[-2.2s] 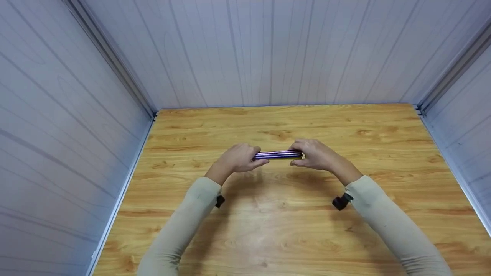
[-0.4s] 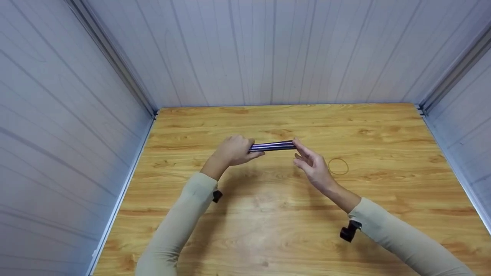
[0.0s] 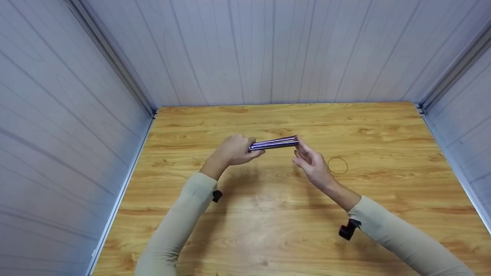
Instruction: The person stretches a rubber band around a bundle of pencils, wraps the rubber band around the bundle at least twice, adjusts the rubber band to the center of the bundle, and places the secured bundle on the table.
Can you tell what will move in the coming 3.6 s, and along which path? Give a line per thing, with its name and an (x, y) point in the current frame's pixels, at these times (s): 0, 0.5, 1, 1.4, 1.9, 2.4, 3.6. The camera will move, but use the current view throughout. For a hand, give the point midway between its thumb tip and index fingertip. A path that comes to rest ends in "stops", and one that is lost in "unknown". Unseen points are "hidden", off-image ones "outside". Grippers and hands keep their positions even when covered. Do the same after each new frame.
right hand: (294, 146) (290, 146) (292, 148) (291, 148) (295, 148) (312, 146) (329, 168)

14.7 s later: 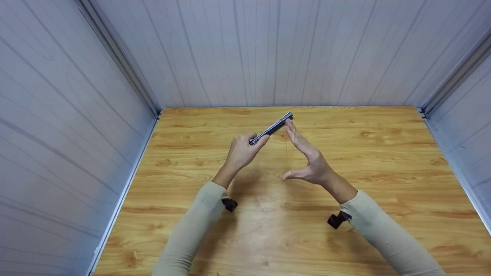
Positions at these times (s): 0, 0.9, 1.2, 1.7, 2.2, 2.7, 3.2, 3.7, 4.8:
bundle of striped pencils: (271, 129) (267, 125) (269, 131) (275, 145) (279, 149) stops
yellow rubber band: (288, 149) (302, 149) (303, 145) (300, 144) (296, 150) stops
left hand: (260, 141) (257, 138) (256, 140) (259, 149) (260, 151) (262, 153) (261, 153) (261, 155) (264, 155)
right hand: (282, 151) (297, 142) (299, 139) (295, 142) (289, 149) (290, 152) (295, 148) (295, 152) (291, 151)

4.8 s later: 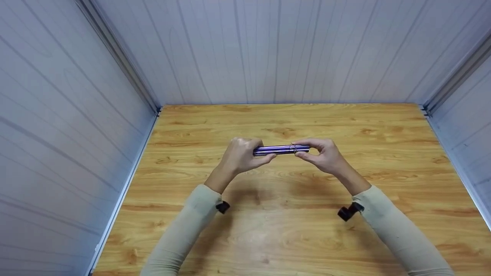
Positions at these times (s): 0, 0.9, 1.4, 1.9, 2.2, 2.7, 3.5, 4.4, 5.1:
left hand: (265, 153) (272, 152) (272, 147) (268, 147) (270, 147) (270, 147) (274, 149) stops
right hand: (292, 148) (290, 151) (294, 148) (301, 145) (300, 148) (298, 148) (293, 150) stops

